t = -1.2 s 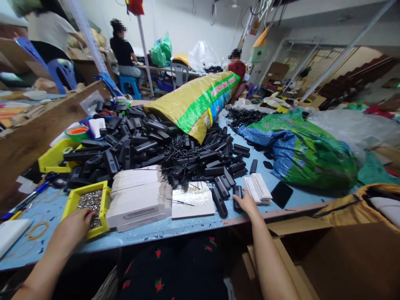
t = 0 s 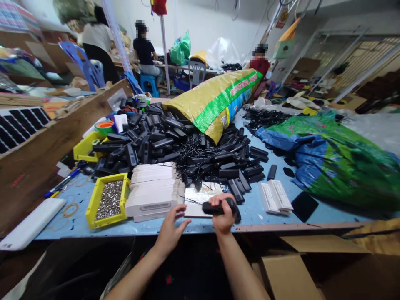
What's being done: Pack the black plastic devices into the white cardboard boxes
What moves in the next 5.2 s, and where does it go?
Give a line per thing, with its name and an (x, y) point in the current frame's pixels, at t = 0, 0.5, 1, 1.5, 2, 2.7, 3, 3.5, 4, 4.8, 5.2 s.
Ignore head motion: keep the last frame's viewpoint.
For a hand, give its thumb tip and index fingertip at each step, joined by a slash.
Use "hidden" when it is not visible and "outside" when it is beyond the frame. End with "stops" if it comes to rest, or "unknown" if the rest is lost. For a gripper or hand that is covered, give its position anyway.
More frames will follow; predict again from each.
black plastic device: (219, 207) (216, 200) (216, 201) (216, 201) (216, 201) (216, 201) (216, 201) (222, 205) (204, 207) hidden hidden
white cardboard box: (154, 206) (154, 206) (156, 209) (157, 208) (164, 231) (176, 229) (174, 230) (165, 213) (175, 214) (200, 191) (186, 208)
left hand: (188, 215)/(185, 208) (112, 210)/(114, 205) (154, 217)/(160, 204) (155, 218)/(160, 208) (170, 224)/(179, 216) (188, 235)/(183, 202) (190, 232)/(182, 196) (158, 206)/(162, 200) (170, 222)/(166, 211) (203, 200)/(198, 186) (190, 216)/(183, 199)
right hand: (220, 199)/(218, 201) (217, 190)/(223, 184) (177, 214)/(172, 209) (196, 213)/(194, 209) (187, 216)/(187, 204) (187, 221)/(180, 207) (187, 222)/(178, 210) (217, 207)/(224, 196) (195, 217)/(206, 197) (213, 182)/(211, 182) (192, 204)/(192, 203)

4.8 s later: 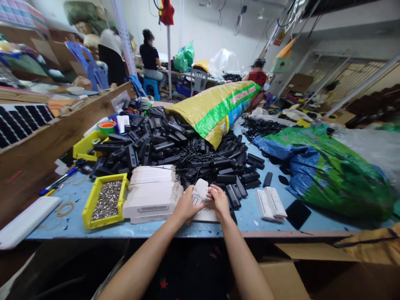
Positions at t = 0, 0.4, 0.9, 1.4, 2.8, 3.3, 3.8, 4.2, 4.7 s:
white cardboard box: (199, 195) (185, 211) (186, 213) (247, 194) (265, 202) stops
black plastic device: (233, 214) (233, 214) (233, 214) (233, 214) (209, 209) (207, 214) (210, 212) (212, 210) (211, 222)
left hand: (201, 204)/(197, 190) (188, 220)/(182, 203) (189, 217)/(179, 192) (146, 202)/(133, 189) (192, 219)/(184, 214) (190, 224)/(183, 224) (193, 223)/(196, 224) (197, 222)/(201, 225) (159, 217)/(158, 223)
right hand: (212, 187)/(210, 187) (191, 208)/(190, 208) (187, 211)/(182, 204) (242, 205)/(251, 192) (217, 198)/(215, 199) (215, 203)/(213, 204) (219, 202)/(216, 203) (217, 200)/(216, 203) (214, 207)/(214, 209)

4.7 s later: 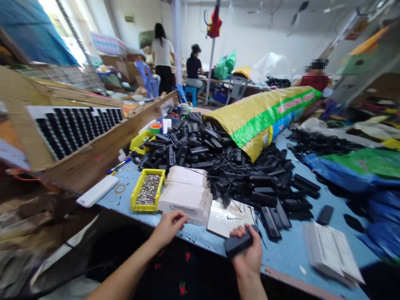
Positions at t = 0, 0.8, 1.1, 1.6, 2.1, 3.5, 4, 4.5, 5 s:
black plastic device: (241, 242) (241, 244) (236, 232) (237, 224) (241, 234) (247, 224) stops
white cardboard box: (182, 208) (182, 208) (182, 208) (182, 208) (182, 208) (181, 228) (197, 236) (202, 242) (195, 232)
left hand: (188, 218)/(186, 224) (151, 194)/(151, 197) (167, 196)/(169, 195) (218, 229)/(210, 224) (219, 236)/(210, 240) (183, 229)/(187, 227) (200, 253)/(202, 215) (213, 246)/(208, 204) (189, 213)/(188, 201)
right hand: (247, 227)/(246, 228) (244, 229)/(244, 231) (240, 223)/(240, 222) (250, 214)/(246, 214) (253, 224)/(250, 225) (232, 228)/(235, 223) (208, 243)/(210, 245) (213, 237)/(206, 223) (248, 236)/(239, 224)

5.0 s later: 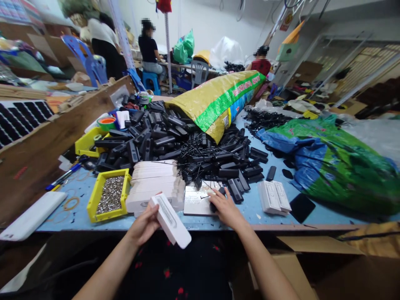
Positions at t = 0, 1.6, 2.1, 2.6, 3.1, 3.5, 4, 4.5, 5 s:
white cardboard box: (171, 220) (184, 205) (248, 197) (257, 194) stops
black plastic device: (234, 190) (234, 190) (234, 190) (234, 190) (238, 196) (217, 202) (212, 203) (214, 198) (214, 199)
white cardboard box: (144, 203) (144, 203) (144, 203) (144, 203) (144, 203) (144, 203) (144, 203) (158, 202) (162, 220)
left hand: (162, 205)/(161, 194) (188, 213)/(178, 186) (155, 199)/(144, 183) (114, 196)/(113, 202) (117, 192)/(116, 196) (191, 210)/(190, 207) (196, 212)/(189, 207) (155, 211)/(157, 201) (166, 221)/(170, 213)
right hand: (218, 208)/(210, 200) (185, 203)/(180, 197) (237, 207)/(250, 192) (244, 189)/(245, 183) (245, 195)/(235, 191) (219, 195)/(218, 191) (219, 192)/(217, 192) (209, 194)/(211, 194) (192, 206)/(191, 195)

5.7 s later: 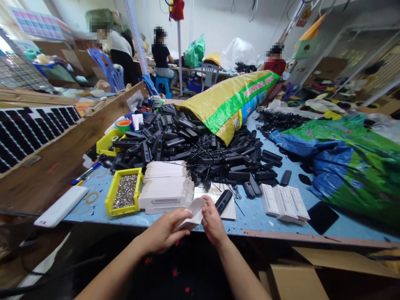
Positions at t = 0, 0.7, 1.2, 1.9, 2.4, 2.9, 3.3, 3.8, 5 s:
black plastic device: (223, 202) (222, 201) (217, 210) (191, 216) (190, 202) (192, 200) (192, 201) (190, 203) hidden
white cardboard box: (191, 217) (174, 224) (186, 214) (190, 219) (187, 207) (190, 203) (190, 205) (188, 206) (267, 198)
thin black hex key: hidden hidden hidden hidden (237, 197) (238, 195) (242, 200) (211, 192) hidden
left hand: (186, 234)/(190, 210) (173, 206)/(170, 192) (181, 207)/(187, 206) (191, 227)/(189, 204) (190, 213)/(186, 194) (190, 213)/(188, 190) (190, 213)/(188, 190) (189, 213)/(192, 199) (156, 194)/(149, 183)
right hand: (199, 210)/(193, 203) (221, 212)/(209, 202) (214, 212)/(216, 196) (223, 206)/(219, 202) (238, 205)/(238, 203) (245, 206)/(241, 205) (248, 207)/(244, 208) (212, 190)/(212, 188) (247, 207)/(259, 193)

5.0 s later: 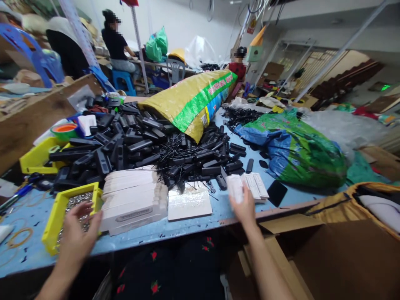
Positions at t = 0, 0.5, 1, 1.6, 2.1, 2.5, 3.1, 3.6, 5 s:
black plastic device: (221, 182) (220, 179) (209, 201) (187, 209) (195, 202) (190, 205) (190, 205) (190, 205) (165, 213)
white cardboard box: (131, 215) (131, 215) (131, 215) (131, 215) (137, 216) (139, 238) (145, 253) (147, 249) (163, 219)
left hand: (118, 212)/(108, 201) (85, 212)/(82, 222) (145, 219)/(145, 217) (172, 219)/(165, 219) (132, 225)/(138, 214) (145, 236)/(152, 229) (158, 245)/(161, 224) (167, 237)/(158, 202) (167, 222)/(160, 198)
right hand: (220, 200)/(229, 185) (220, 182)/(222, 177) (215, 198)/(214, 190) (202, 191)/(199, 197) (205, 189)/(205, 190) (173, 214)/(172, 204) (169, 219)/(164, 214) (164, 230)/(156, 219) (183, 196)/(184, 188)

